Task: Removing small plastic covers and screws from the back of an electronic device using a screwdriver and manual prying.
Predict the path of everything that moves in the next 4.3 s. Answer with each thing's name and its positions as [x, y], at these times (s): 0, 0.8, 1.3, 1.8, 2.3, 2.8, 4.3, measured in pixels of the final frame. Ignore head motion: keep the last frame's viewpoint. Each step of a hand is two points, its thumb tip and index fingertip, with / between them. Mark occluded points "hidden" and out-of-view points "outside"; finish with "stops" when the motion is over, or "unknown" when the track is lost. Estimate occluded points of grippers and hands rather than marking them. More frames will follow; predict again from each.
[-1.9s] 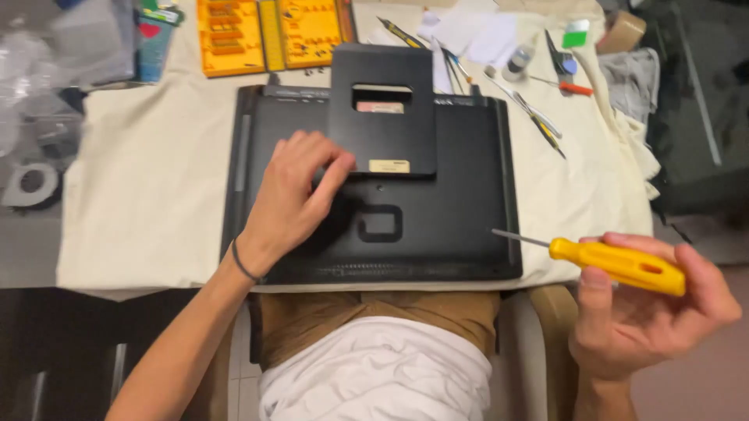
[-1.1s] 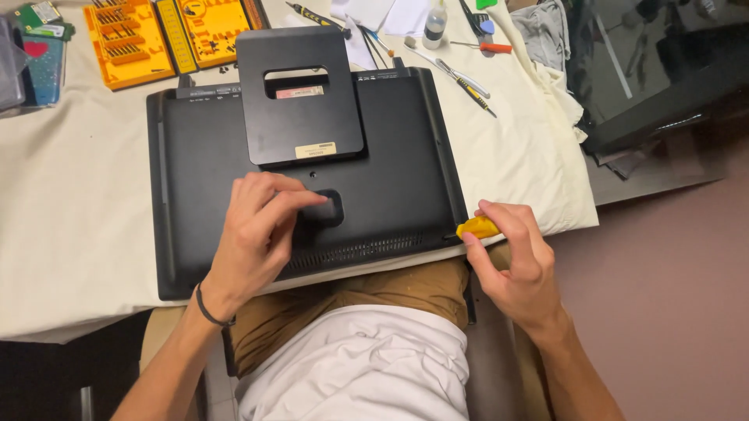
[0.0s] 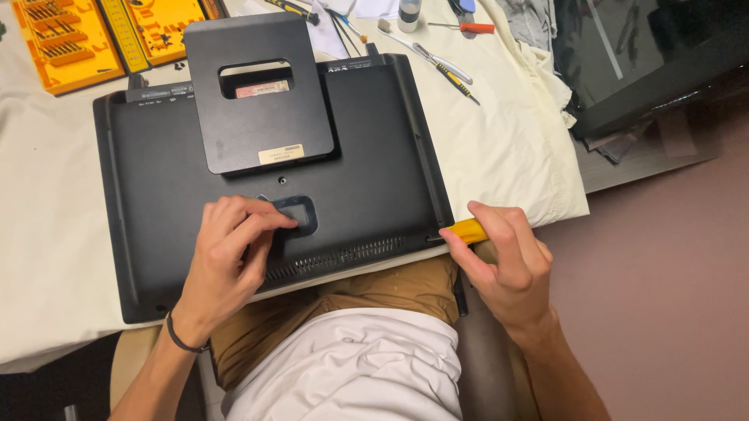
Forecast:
yellow-handled screwdriver: [461, 233] [447, 231] [459, 228] [463, 223] [462, 219] [467, 217] [464, 229]
left hand: [269, 226]/[292, 228] [270, 227]/[295, 231] [274, 230]/[299, 238] [279, 239]/[307, 244] [285, 245]/[307, 250] [283, 248]/[305, 253] [289, 242]/[297, 224]
right hand: [449, 231]/[470, 204] [452, 237]/[446, 212] [454, 246]/[477, 233] [474, 241]/[491, 227] [452, 233]/[488, 229] [480, 229]/[496, 215] [444, 232]/[462, 211]

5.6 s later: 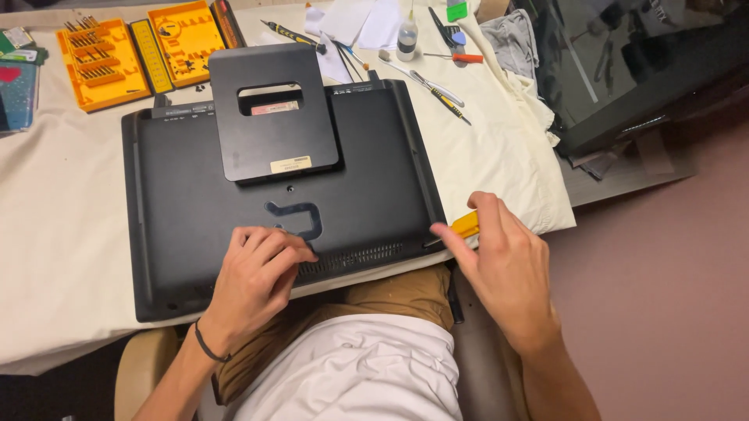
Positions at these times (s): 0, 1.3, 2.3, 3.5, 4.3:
yellow-handled screwdriver: [460, 229] [468, 161] hidden [472, 170] [472, 170]
straight black tweezers: [348, 63] [348, 63] [343, 13] [465, 237] [454, 248]
left hand: [279, 258]/[308, 261] [281, 258]/[305, 260] [255, 234]/[267, 227] [258, 235]/[271, 232] [264, 237]/[275, 235]
right hand: [437, 229]/[474, 211] [459, 150]/[466, 155] [336, 34]/[335, 32] [448, 242]/[453, 233] [438, 250]/[438, 245]

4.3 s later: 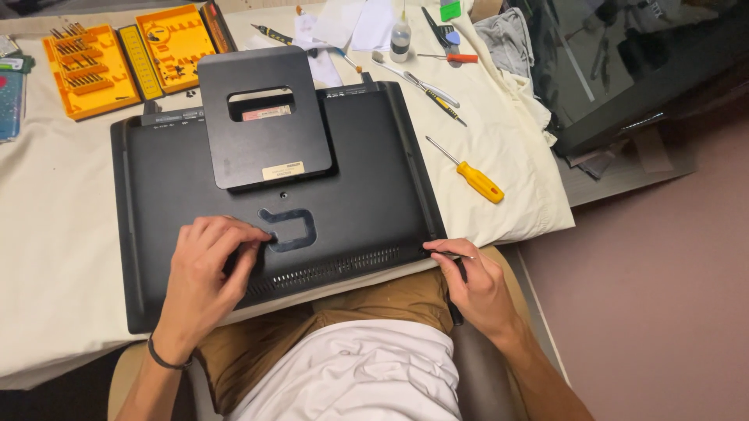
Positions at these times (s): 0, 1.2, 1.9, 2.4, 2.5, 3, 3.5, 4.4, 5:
yellow-handled screwdriver: [468, 173] [468, 173] [468, 173] [468, 173] [468, 173] [468, 173] [475, 170] [452, 241] [452, 239]
straight black tweezers: [451, 254] [449, 255] [446, 254] [410, 305] [388, 324] [334, 253] [318, 217] [306, 215] [304, 237]
left hand: [256, 244]/[268, 242] [257, 244]/[269, 241] [256, 244]/[267, 242] [346, 273]/[365, 258] [368, 281]/[385, 269] [336, 252]/[331, 242] [300, 226]/[299, 216] [307, 225]/[310, 215] [385, 255]/[391, 249]
right hand: [435, 255]/[435, 250] [434, 254]/[434, 251] [435, 255]/[434, 253] [399, 292]/[395, 287] [384, 299]/[377, 297] [404, 252]/[413, 230] [482, 189]/[493, 173] [452, 246]/[462, 226] [443, 240]/[466, 225]

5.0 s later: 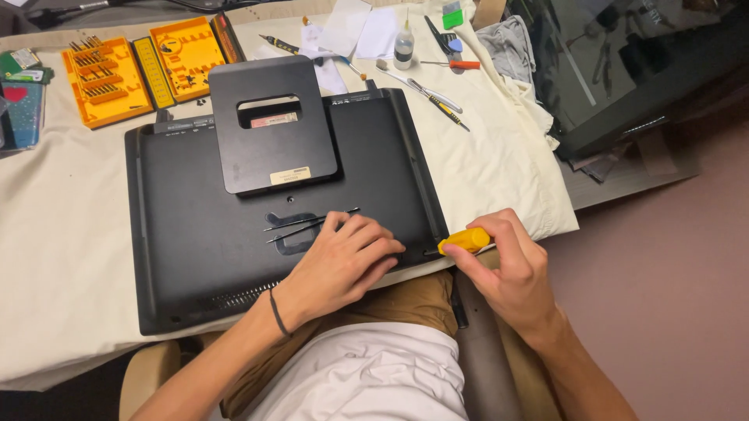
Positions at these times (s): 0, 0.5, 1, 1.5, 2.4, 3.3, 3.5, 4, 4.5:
yellow-handled screwdriver: [458, 243] [455, 240] [447, 243] [445, 237] [449, 240] [479, 240] [491, 187] [452, 157] [461, 157]
left hand: [392, 260]/[398, 253] [426, 245]/[448, 237] [448, 259]/[448, 240] [449, 259]/[456, 236] [449, 261]/[431, 245] [347, 234]/[342, 221] [324, 234]/[321, 217] [320, 228]/[323, 211] [324, 235]/[329, 208]
right hand: [449, 244]/[471, 230] [436, 245]/[466, 239] [443, 255]/[431, 225] [446, 251]/[463, 231] [446, 244]/[458, 234] [476, 242]/[515, 236] [500, 194]/[533, 196] [449, 134]/[461, 126] [449, 46]/[454, 37]

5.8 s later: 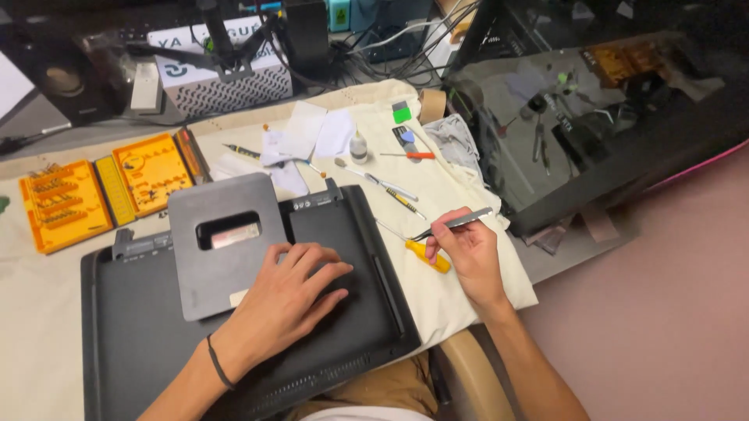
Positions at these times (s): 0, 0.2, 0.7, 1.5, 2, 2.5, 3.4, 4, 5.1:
curved-tip dark tweezers: [453, 225] [441, 305] [430, 382] [421, 387] [417, 388] [417, 391] [416, 391] [417, 387] outside
left hand: [343, 291]/[347, 270] [339, 317]/[343, 299] [292, 344]/[293, 322] [288, 343]/[288, 323] [283, 342]/[283, 324] stops
right hand: [435, 225]/[435, 231] [423, 295]/[426, 290] [415, 359]/[416, 349] [408, 362]/[409, 358] [407, 363]/[408, 360] [405, 363]/[406, 360] [404, 361]/[405, 359] [404, 357]/[406, 356] [391, 383]/[393, 371]

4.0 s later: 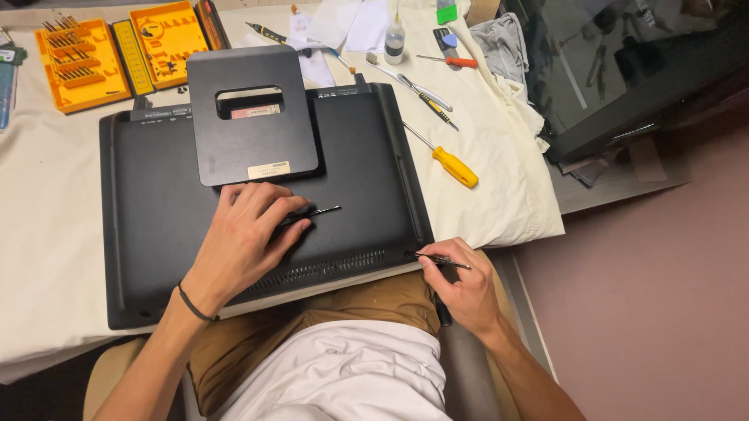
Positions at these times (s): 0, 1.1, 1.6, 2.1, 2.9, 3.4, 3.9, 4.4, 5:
curved-tip dark tweezers: [442, 261] [430, 291] [418, 284] [422, 290] [437, 268] [441, 269] [443, 270] [435, 271] [444, 269]
right hand: [423, 256]/[424, 255] [407, 277]/[410, 266] [395, 271]/[408, 268] [399, 273]/[411, 270] [416, 259]/[412, 253] [420, 258]/[417, 257] stops

